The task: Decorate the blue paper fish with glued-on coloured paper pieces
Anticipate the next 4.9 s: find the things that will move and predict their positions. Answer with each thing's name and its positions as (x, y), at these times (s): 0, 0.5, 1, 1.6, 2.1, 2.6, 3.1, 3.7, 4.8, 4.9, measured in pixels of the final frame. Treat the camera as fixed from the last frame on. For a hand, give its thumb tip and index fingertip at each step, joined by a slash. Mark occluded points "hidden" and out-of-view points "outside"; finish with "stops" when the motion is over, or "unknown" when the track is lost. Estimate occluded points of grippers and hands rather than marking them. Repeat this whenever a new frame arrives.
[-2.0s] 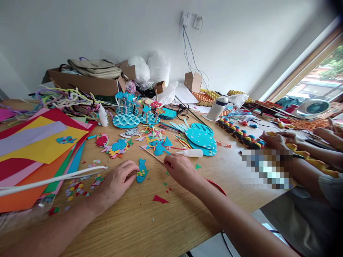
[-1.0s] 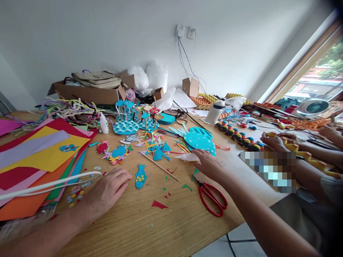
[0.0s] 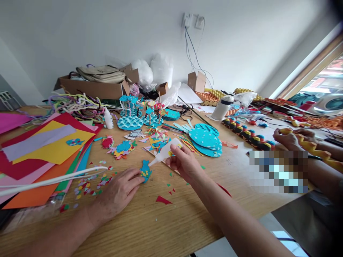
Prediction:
white glue bottle with yellow label: (167, 151) (160, 157) (157, 158) (160, 157) (163, 155) (157, 157) (153, 154) (150, 155) (161, 150) (158, 152)
right hand: (169, 147)/(168, 148) (155, 160)/(159, 157) (152, 162)/(158, 159) (155, 158)/(160, 156) (161, 152)/(164, 154) (152, 160)/(156, 158) (148, 160)/(151, 155) (143, 163)/(149, 158) (163, 143)/(164, 147) (158, 146)/(160, 149)

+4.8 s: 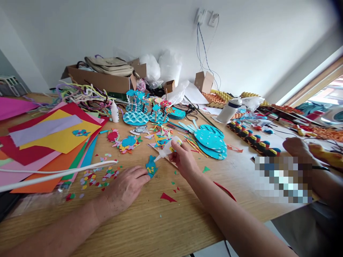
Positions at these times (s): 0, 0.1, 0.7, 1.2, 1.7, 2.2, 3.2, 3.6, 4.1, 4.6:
white glue bottle with yellow label: (169, 148) (166, 149) (185, 139) (197, 149) (193, 152) stops
left hand: (140, 181)/(151, 180) (140, 181)/(151, 180) (139, 180)/(151, 180) (140, 181)/(150, 181) (123, 162)/(129, 161) (100, 173)/(104, 175) (87, 179)/(93, 181) (89, 178)/(91, 183) (89, 175)/(92, 183) (86, 174)/(92, 177)
right hand: (172, 141)/(171, 145) (166, 144)/(167, 146) (190, 135)/(189, 137) (198, 152)/(202, 149) (193, 157)/(195, 150) (172, 179)/(170, 180) (154, 220)/(154, 227) (155, 221)/(156, 226) (155, 226)/(158, 228) (155, 216)/(154, 222)

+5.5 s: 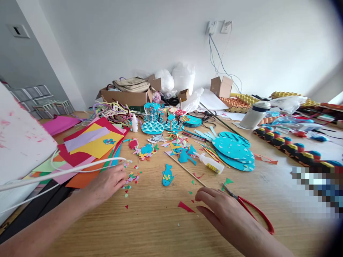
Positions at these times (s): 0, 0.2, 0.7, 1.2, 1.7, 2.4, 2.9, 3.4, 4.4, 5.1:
red-handled scissors: (251, 208) (251, 208) (251, 208) (250, 210) (260, 213) (252, 194) (247, 157) (241, 174) (268, 220) (260, 221)
yellow paper strip: hidden hidden hidden hidden hidden hidden (205, 149) (208, 165) (211, 184) (213, 196)
left hand: (126, 179)/(126, 185) (136, 174)/(145, 170) (167, 147)/(171, 145) (174, 143)/(174, 140) (174, 144)/(173, 141) (177, 142)/(176, 139) (199, 144)/(203, 150) (210, 152)/(210, 155) (210, 182)/(204, 183) (217, 193)/(207, 192)
right hand: (200, 204)/(196, 208) (211, 205)/(208, 209) (221, 208)/(217, 213) (250, 214)/(243, 209) (258, 216)/(248, 204) (238, 193)/(238, 195) (221, 157)/(230, 152) (208, 172)/(217, 169) (224, 203)/(233, 210) (222, 207)/(230, 216)

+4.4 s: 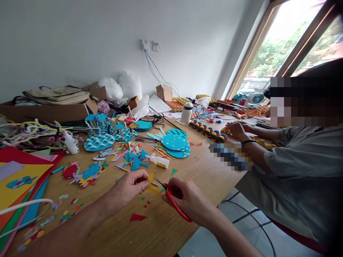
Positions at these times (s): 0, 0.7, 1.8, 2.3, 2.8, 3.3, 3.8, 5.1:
red-handled scissors: (173, 199) (174, 202) (174, 204) (174, 205) (181, 196) (180, 201) (170, 191) (171, 199)
yellow paper strip: (152, 184) (157, 194) (155, 190) (159, 193) (164, 204) stops
left hand: (151, 183)/(148, 185) (158, 189)/(154, 191) (155, 183)/(149, 183) (158, 188)/(154, 181) (153, 190)/(158, 186) (149, 196)/(153, 198) (157, 191)/(158, 187) (152, 180)/(150, 182)
right hand: (164, 195)/(172, 197) (165, 199)/(173, 204) (165, 202)/(172, 204) (165, 206)/(173, 207) (174, 191)/(182, 196) (172, 196)/(180, 200) (160, 193)/(165, 187) (163, 190)/(167, 193)

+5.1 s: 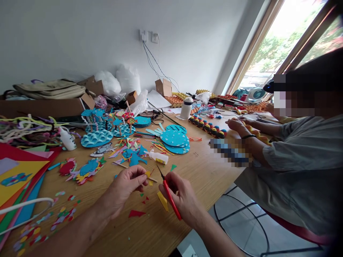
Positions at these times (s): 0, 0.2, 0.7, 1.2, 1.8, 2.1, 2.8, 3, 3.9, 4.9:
red-handled scissors: (170, 195) (167, 202) (165, 206) (167, 203) (153, 187) (153, 189) (153, 212) (152, 212) (152, 202) (148, 186)
small yellow paper piece: (148, 174) (148, 173) (149, 178) (150, 183) (146, 190) (144, 194) (133, 191) (133, 192) (131, 199) (137, 193)
left hand: (150, 176)/(148, 178) (151, 175)/(149, 177) (152, 180)/(150, 182) (153, 184)/(148, 186) (156, 193)/(150, 194) (152, 190)/(149, 195) (137, 192)/(134, 195) (138, 193)/(135, 196) (137, 200)/(133, 202) (143, 196)/(141, 199)
right hand: (161, 186)/(165, 189) (158, 195)/(163, 199) (157, 197)/(162, 203) (159, 197)/(165, 201) (149, 188)/(154, 186) (146, 188)/(150, 184) (149, 208)/(154, 211) (150, 208)/(154, 211) (145, 202)/(150, 199) (136, 190)/(144, 181)

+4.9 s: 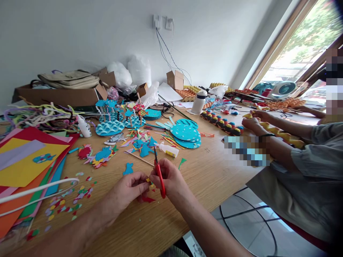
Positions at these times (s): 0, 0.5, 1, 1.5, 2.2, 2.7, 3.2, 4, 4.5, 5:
red-handled scissors: (160, 176) (165, 191) (164, 201) (164, 202) (168, 211) (182, 190) (183, 179) (185, 163) stops
small yellow paper piece: (149, 181) (144, 176) (145, 179) (147, 180) (152, 188) (143, 174) (134, 166) (131, 158) (133, 159) (130, 161)
left hand: (155, 184)/(152, 187) (147, 177)/(144, 181) (147, 179)/(146, 182) (148, 183)/(147, 186) (150, 188)/(150, 193) (146, 174)/(143, 178) (138, 164)/(136, 166) (128, 160)/(134, 160) (127, 165)/(136, 161) (129, 161)/(133, 159)
right hand: (148, 178)/(156, 171) (158, 186)/(164, 187) (159, 195)/(164, 198) (162, 199)/(165, 200) (169, 205)/(172, 207) (181, 187)/(182, 189) unknown

